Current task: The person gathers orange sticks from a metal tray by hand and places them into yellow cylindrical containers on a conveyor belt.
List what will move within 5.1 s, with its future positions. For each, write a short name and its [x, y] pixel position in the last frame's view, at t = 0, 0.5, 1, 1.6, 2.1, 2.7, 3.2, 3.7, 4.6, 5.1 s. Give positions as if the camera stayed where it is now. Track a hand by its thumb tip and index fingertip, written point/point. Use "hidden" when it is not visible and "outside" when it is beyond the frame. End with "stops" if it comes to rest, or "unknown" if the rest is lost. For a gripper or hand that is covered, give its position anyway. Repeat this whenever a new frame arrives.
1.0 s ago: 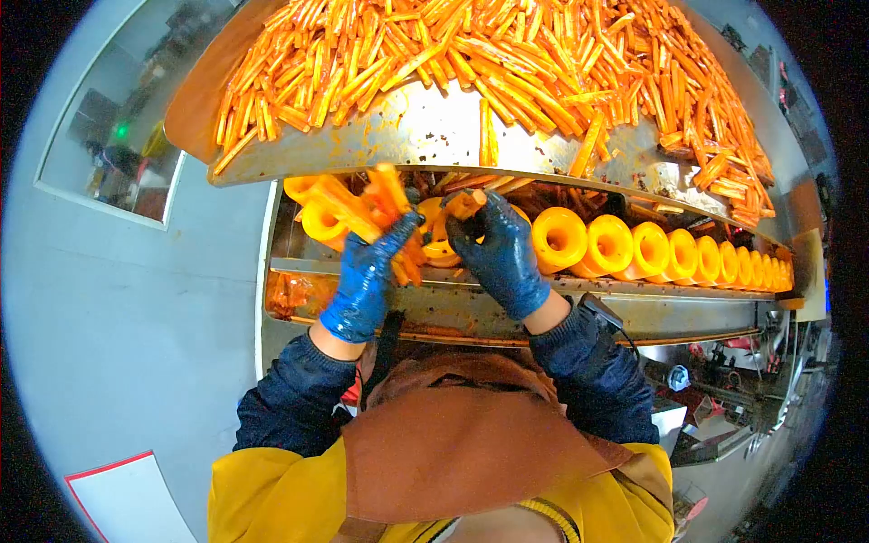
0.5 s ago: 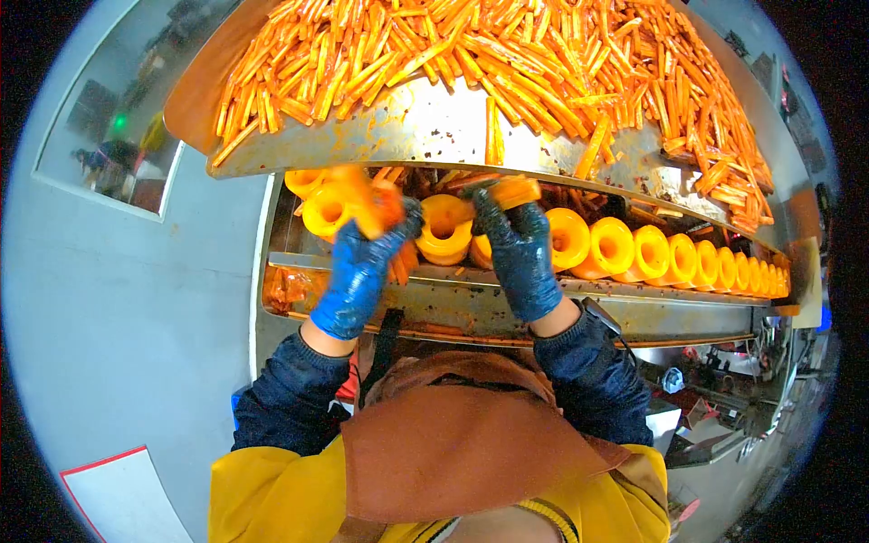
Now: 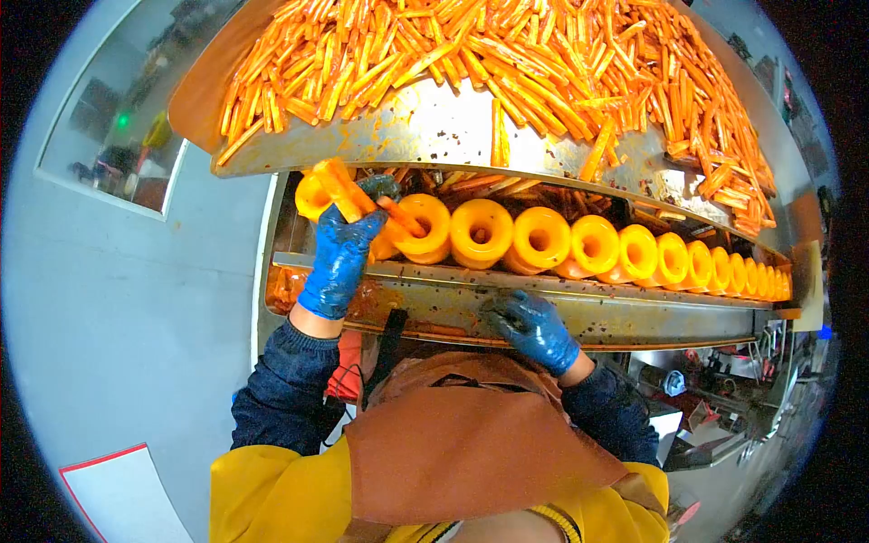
bunch of orange sticks: [356, 201] [295, 213] [316, 200] hidden hidden hidden hidden hidden hidden hidden
bunch of orange sticks: hidden hidden hidden hidden [386, 67] [307, 178] [310, 205] [291, 195] hidden hidden
left hand: [387, 214]/[386, 188] [341, 192]/[330, 170] [346, 191]/[341, 167] [339, 183]/[330, 161] [392, 90]/[381, 71] [324, 187]/[323, 170] [341, 210]/[335, 182] [314, 191]/[305, 161] [309, 180]/[287, 159] [283, 68]/[252, 66]
right hand: [497, 319]/[492, 305] [548, 333]/[546, 323] [548, 334]/[550, 320] [549, 332]/[550, 322] [549, 329]/[550, 320] [548, 331]/[550, 325] [549, 330]/[551, 321] [549, 331]/[551, 322] [550, 327]/[551, 321] [548, 329]/[550, 328]

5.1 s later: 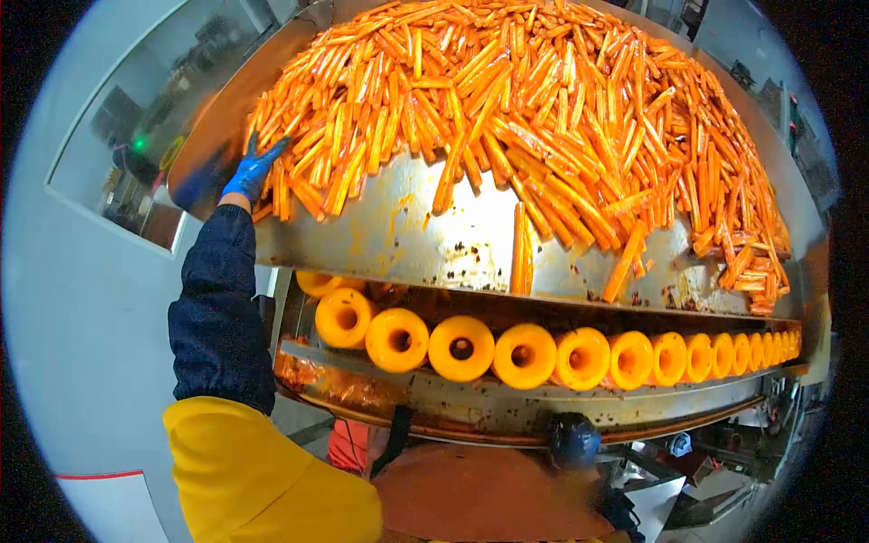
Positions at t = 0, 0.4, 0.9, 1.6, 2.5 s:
bunch of orange sticks: hidden hidden [526, 162] [608, 226] [525, 340]
left hand: [288, 143]/[257, 134] [419, 121]/[409, 121] [527, 182]/[515, 152] [607, 207]/[632, 200] [521, 341]/[534, 312]

